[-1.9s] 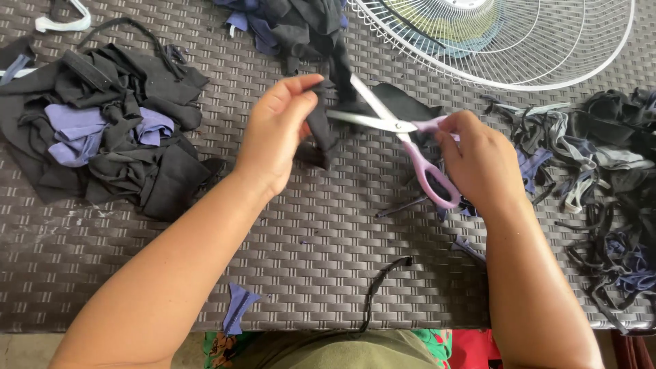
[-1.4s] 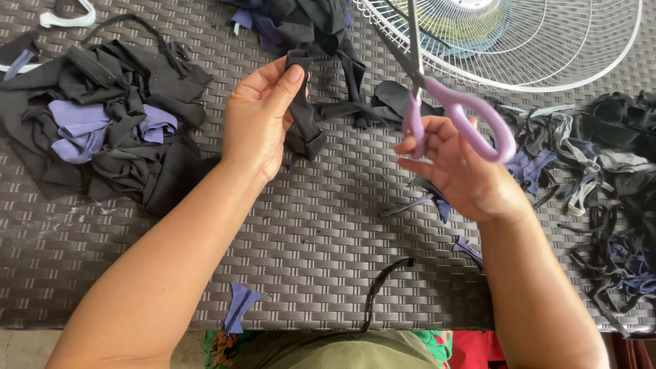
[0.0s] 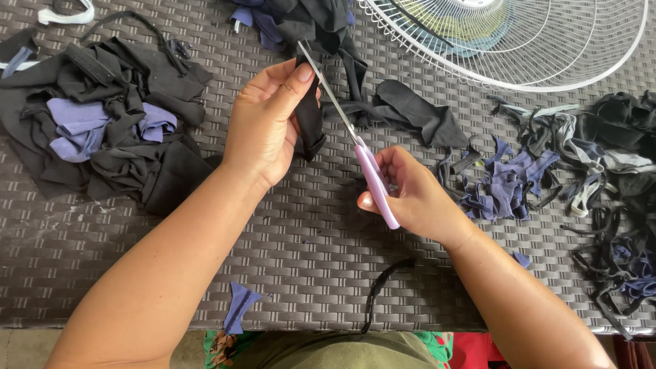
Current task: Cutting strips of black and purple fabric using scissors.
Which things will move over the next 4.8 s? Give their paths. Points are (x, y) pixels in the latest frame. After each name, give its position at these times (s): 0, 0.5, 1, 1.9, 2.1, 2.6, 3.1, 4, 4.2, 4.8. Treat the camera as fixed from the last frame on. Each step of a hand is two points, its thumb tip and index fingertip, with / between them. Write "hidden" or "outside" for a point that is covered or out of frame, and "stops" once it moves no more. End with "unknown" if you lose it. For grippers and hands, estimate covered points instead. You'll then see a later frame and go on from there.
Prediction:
purple-handled scissors: (360, 145) (357, 144) (361, 146) (361, 147) (362, 148) (370, 152) (373, 147) (373, 148) (374, 147) (439, 106)
narrow black fabric strip: (310, 115) (312, 116) (310, 113) (311, 115) (308, 114) (302, 121) (309, 126) (303, 132) (304, 132) (378, 159)
left hand: (304, 74)/(304, 70) (302, 77)/(302, 69) (297, 71)/(303, 66) (297, 69)/(305, 63) (295, 66)/(302, 65) (304, 72)/(290, 45) (314, 84)/(288, 40) (318, 92)/(296, 46) (319, 92)/(295, 46) (380, 149)/(364, 120)
right hand: (358, 201)/(369, 172) (358, 198)/(369, 175) (362, 193)/(375, 184) (362, 194)/(375, 185) (364, 194)/(377, 186) (375, 193)/(390, 190) (381, 188)/(391, 182) (382, 189)/(392, 187) (382, 187)/(395, 186) (397, 163)/(404, 137)

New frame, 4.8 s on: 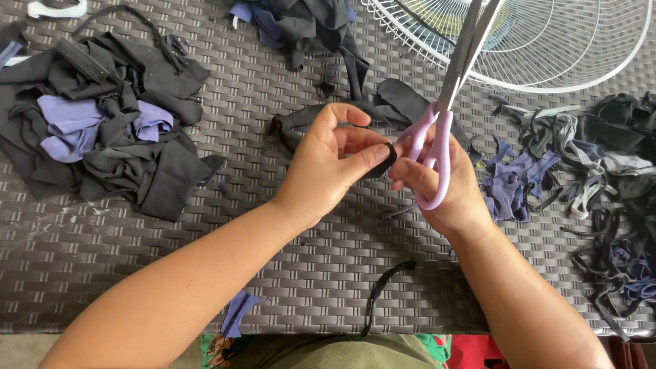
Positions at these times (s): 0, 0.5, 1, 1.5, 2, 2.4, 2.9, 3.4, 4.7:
purple-handled scissors: (442, 109) (449, 106) (362, 142) (362, 145) (363, 146) (364, 153) (365, 152) (367, 153) (373, 144)
narrow black fabric strip: (379, 162) (384, 155) (313, 111) (325, 118) (322, 117) (320, 119) (322, 121) (324, 124) (328, 130)
left hand: (382, 152)/(366, 122) (384, 165)/(381, 131) (307, 76)/(307, 63) (316, 85)/(313, 73) (311, 84)/(311, 75) (314, 84)/(317, 75) (318, 86)/(323, 74) (322, 89)/(326, 78) (330, 95)/(338, 85)
right hand: (399, 166)/(406, 139) (401, 157)/(412, 137) (361, 194)/(370, 171) (354, 194)/(368, 172) (360, 191)/(378, 182) (366, 198)/(369, 187) (361, 197)/(369, 189) (370, 194)/(374, 193) (371, 185)/(381, 177)

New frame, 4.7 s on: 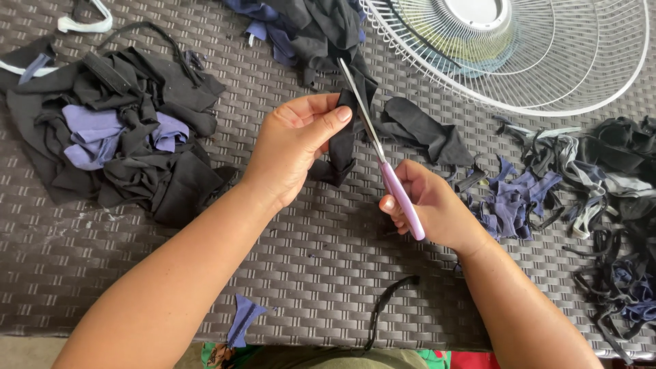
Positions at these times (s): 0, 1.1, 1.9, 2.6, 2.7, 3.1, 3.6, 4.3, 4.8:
purple-handled scissors: (382, 160) (392, 144) (458, 130) (450, 140) (449, 141) (433, 139) (384, 144) (382, 148) (426, 133)
narrow black fabric strip: (341, 146) (347, 155) (390, 167) (384, 166) (384, 164) (373, 154) (330, 131) (330, 133) (389, 155)
left hand: (345, 113)/(352, 104) (354, 125)/(357, 106) (385, 172)/(378, 169) (390, 169)/(387, 164) (390, 169)/(387, 164) (381, 158)/(379, 151) (349, 124)/(352, 117) (350, 129)/(349, 128) (384, 159)/(389, 145)
right hand: (380, 199)/(390, 192) (394, 182)/(391, 180) (404, 174)/(429, 152) (399, 175)/(431, 159) (400, 175)/(431, 162) (396, 182)/(422, 163) (378, 190)/(415, 161) (378, 187)/(413, 170) (391, 182)/(405, 157)

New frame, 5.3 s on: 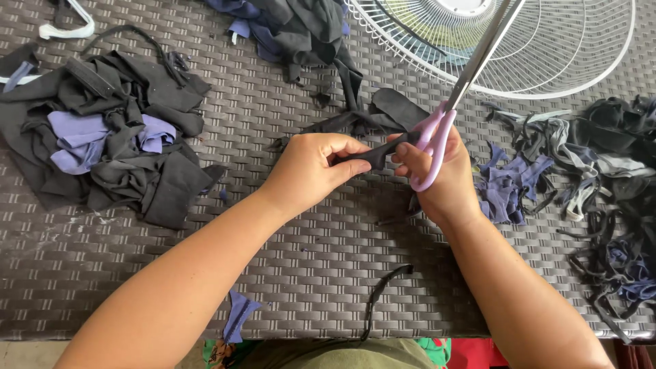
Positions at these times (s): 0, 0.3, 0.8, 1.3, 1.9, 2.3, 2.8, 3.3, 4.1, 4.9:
purple-handled scissors: (449, 108) (493, 98) (523, 105) (443, 113) (424, 115) (438, 115) (429, 116) (426, 117) (422, 115) (435, 124)
narrow black fabric strip: (379, 154) (369, 152) (360, 160) (335, 152) (317, 162) (322, 146) (331, 141) (340, 146) (344, 153) (378, 181)
wide black fabric strip: hidden hidden hidden hidden hidden hidden hidden hidden (272, 110) (360, 161)
left hand: (366, 168)/(368, 152) (340, 188)/(333, 149) (291, 125)/(274, 65) (266, 72)/(265, 62) (226, 62)/(250, 52) (246, 69)/(201, 26) (309, 123)/(313, 110) (239, 102)/(245, 78) (245, 52)/(235, 40) (359, 154)/(360, 144)
right hand: (403, 146)/(418, 131) (433, 148)/(447, 121) (454, 140)/(473, 120) (402, 159)/(420, 133) (391, 163)/(409, 140) (398, 160)/(419, 136) (396, 161)/(416, 141) (395, 158)/(419, 140) (392, 155)/(415, 138) (390, 171)/(410, 140)

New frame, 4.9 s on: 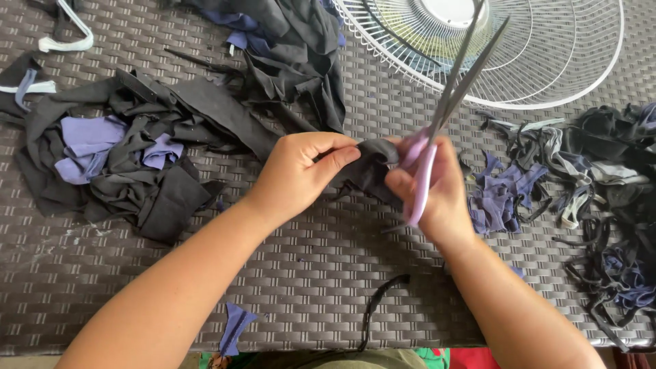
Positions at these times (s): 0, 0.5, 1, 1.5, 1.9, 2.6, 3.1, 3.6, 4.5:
purple-handled scissors: (434, 129) (454, 128) (505, 106) (489, 103) (437, 122) (436, 155) (450, 129) (568, 114) (530, 130)
narrow black fabric strip: (377, 187) (383, 187) (373, 169) stops
wide black fabric strip: (359, 166) (368, 171) (374, 156) (346, 142) (372, 194) (332, 170) (364, 181) (359, 114) (391, 156)
left hand: (358, 159)/(359, 150) (367, 168)/(377, 161) (329, 148)/(343, 139) (279, 110)/(298, 94) (372, 174)/(373, 125) (332, 138)/(311, 134) (365, 173)/(377, 163) (346, 192)/(351, 130) (397, 201)/(394, 163)
right hand: (389, 176)/(409, 145) (394, 171)/(413, 148) (449, 156)/(444, 134) (443, 160)/(440, 142) (407, 191)/(402, 159) (419, 238)/(380, 182) (392, 186)/(389, 147) (487, 128)/(502, 118) (442, 160)/(456, 138)

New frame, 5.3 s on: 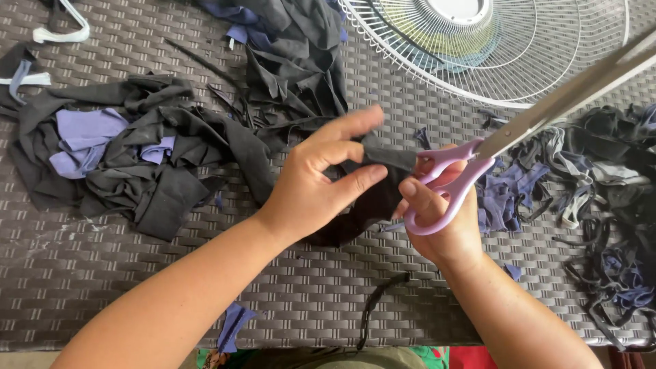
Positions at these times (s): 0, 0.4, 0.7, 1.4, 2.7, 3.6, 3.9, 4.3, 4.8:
purple-handled scissors: (490, 147) (429, 134) (492, 126) (525, 121) (364, 160) (356, 164) stops
wide black fabric strip: (374, 184) (353, 175) (352, 173) (371, 185) (295, 117) (301, 129) (291, 124) (304, 137) (299, 136)
left hand: (383, 175)/(374, 165) (362, 147)/(357, 121) (360, 151)/(361, 143) (299, 227)/(274, 264) (280, 72)/(287, 76) (290, 80)/(289, 88) (283, 73)/(292, 72) (301, 86)/(312, 89) (294, 80)/(305, 91)
right hand: (407, 185)/(426, 158) (409, 197)/(401, 177) (416, 174)/(428, 137) (439, 154)/(455, 138) (366, 200)/(356, 187) (353, 206)/(360, 201) (356, 209)/(370, 207) (363, 204)/(365, 199) (366, 205)/(369, 203)

